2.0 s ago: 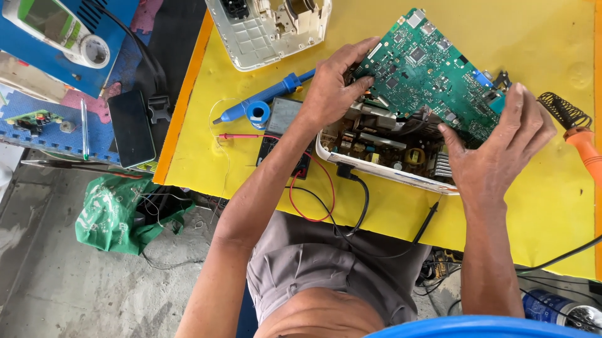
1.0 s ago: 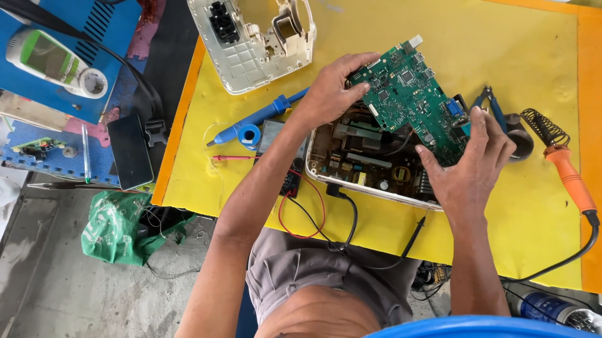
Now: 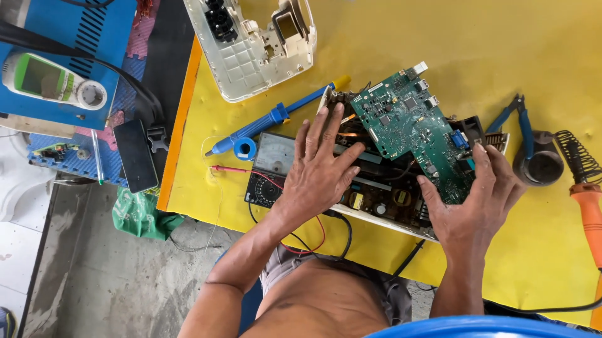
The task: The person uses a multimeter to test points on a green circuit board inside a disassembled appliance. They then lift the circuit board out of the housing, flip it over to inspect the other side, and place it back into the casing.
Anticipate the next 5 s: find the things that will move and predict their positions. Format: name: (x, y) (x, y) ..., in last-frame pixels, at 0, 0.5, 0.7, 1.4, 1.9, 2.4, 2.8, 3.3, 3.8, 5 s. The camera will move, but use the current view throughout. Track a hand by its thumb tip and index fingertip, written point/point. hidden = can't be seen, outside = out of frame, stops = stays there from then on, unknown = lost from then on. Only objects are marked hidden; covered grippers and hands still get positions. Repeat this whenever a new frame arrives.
left hand: (358, 166)/(362, 148) (350, 159)/(351, 141) (331, 152)/(336, 147) (345, 163)/(356, 148) (339, 155)/(345, 145) (325, 144)/(328, 132) (327, 148)/(328, 141) (328, 151)/(330, 146) (329, 149)/(332, 145) (329, 148)/(334, 143)
right hand: (421, 175)/(478, 150) (420, 176)/(480, 150) (420, 176)/(481, 149) (415, 179)/(474, 149) (450, 182)/(493, 160) (512, 203)/(525, 183) (445, 219)/(502, 198) (459, 215)/(501, 195) (420, 254)/(439, 235) (413, 235)/(443, 214)

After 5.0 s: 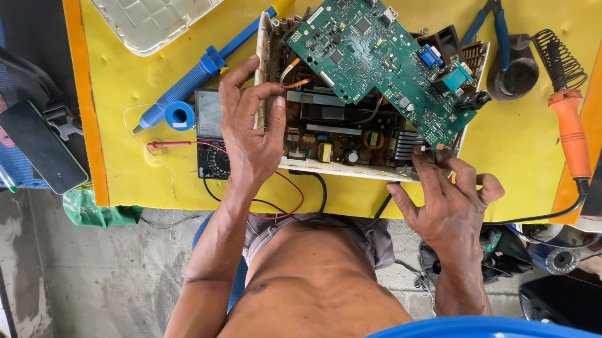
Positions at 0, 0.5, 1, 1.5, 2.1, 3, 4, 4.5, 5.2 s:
green circuit board: (382, 56) (382, 56) (382, 56) (382, 56) (382, 56) (382, 56) (379, 69) (373, 67) (371, 63)
left hand: (278, 99)/(282, 92) (279, 99)/(281, 92) (278, 99)/(281, 94) (279, 100)/(281, 94) (278, 100)/(281, 94) (390, 169)/(399, 159) (315, 48)/(307, 22) (322, 54)/(296, 24) (381, 152)/(374, 125)
right hand: (388, 181)/(417, 152) (393, 176)/(416, 148) (392, 178)/(407, 148) (396, 177)/(405, 147) (398, 176)/(405, 147) (422, 181)/(438, 167) (456, 115)/(492, 86) (438, 108)/(472, 63) (492, 171)/(485, 166)

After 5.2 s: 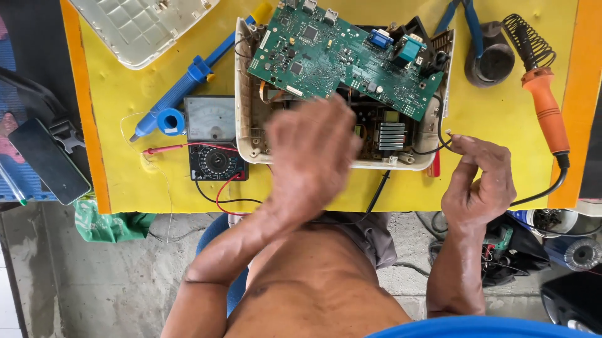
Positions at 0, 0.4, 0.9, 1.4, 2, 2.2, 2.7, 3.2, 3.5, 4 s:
short black wire with connector: (439, 144) (443, 139) (436, 127) (441, 127) (447, 125) (458, 125) stops
left hand: (360, 137)/(350, 111) (383, 166)/(399, 136) (379, 162)/(399, 137) (378, 160)/(393, 138) (379, 162)/(392, 148) (381, 163)/(395, 143) (379, 162)/(396, 140) (379, 163)/(398, 135) stops
right hand: (473, 150)/(465, 145) (472, 149)/(468, 140) (426, 172)/(420, 158) (408, 152)/(416, 121) (411, 145)/(399, 120) (411, 140)/(397, 117) (417, 142)/(398, 123) (420, 144)/(400, 122) (423, 143)/(404, 120) (422, 144)/(407, 123)

